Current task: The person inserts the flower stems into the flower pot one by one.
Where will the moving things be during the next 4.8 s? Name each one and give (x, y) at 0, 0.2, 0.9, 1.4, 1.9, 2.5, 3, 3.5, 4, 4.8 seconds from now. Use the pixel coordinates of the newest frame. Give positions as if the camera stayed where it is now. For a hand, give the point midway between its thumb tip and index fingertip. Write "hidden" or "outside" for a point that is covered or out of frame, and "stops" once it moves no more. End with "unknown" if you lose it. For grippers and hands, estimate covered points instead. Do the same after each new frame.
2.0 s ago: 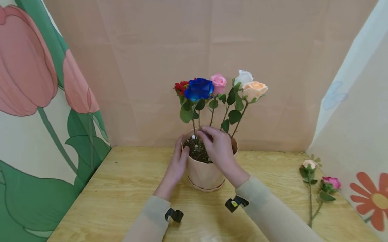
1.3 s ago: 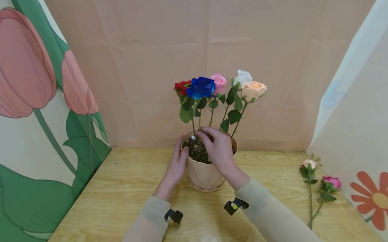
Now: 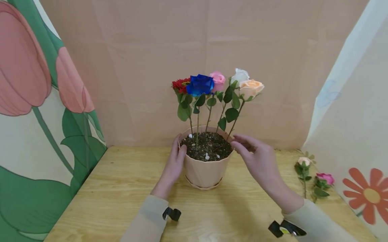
hot pink rose: (318, 191) (318, 191) (318, 191) (318, 191) (318, 191) (318, 191) (308, 183) (303, 177) stops
right hand: (240, 140) (251, 143) (287, 158) (302, 170) (315, 181) (316, 190) (308, 189) (303, 184) (306, 181) (308, 186)

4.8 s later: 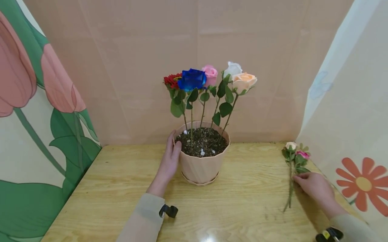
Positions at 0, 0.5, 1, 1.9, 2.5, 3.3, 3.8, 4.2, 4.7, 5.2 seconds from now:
hot pink rose: (297, 169) (297, 170) (299, 167) (296, 138) (281, 119) (254, 95) (227, 87) (215, 92) (208, 100) (207, 100)
right hand: (303, 179) (303, 181) (305, 179) (297, 151) (278, 139) (249, 114) (225, 108) (214, 111) (210, 116) (209, 118)

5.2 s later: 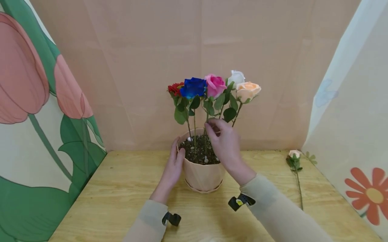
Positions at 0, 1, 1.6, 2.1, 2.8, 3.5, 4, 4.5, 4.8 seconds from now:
right hand: (212, 125) (208, 129) (208, 130) (209, 131) (212, 136) (231, 144) (251, 151) (270, 158) (281, 159)

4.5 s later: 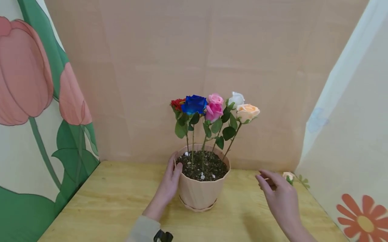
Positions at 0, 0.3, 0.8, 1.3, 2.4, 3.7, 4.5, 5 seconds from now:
peach rose: (289, 181) (289, 181) (289, 181) (289, 181) (285, 189) (286, 176) (278, 157) (276, 148)
right hand: (266, 176) (276, 178) (296, 186) (305, 194) (298, 201) (299, 191) (288, 173) (282, 162)

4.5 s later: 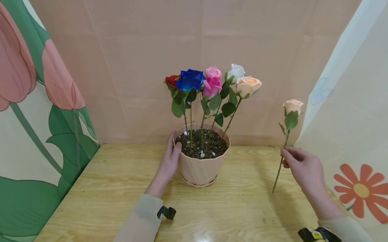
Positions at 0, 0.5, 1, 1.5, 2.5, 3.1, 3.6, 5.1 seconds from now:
peach rose: (287, 134) (288, 123) (282, 107) (265, 91) (228, 96) (225, 101) (224, 107) hidden
right hand: (289, 150) (284, 140) (273, 130) (255, 117) (227, 117) (225, 120) (224, 125) unknown

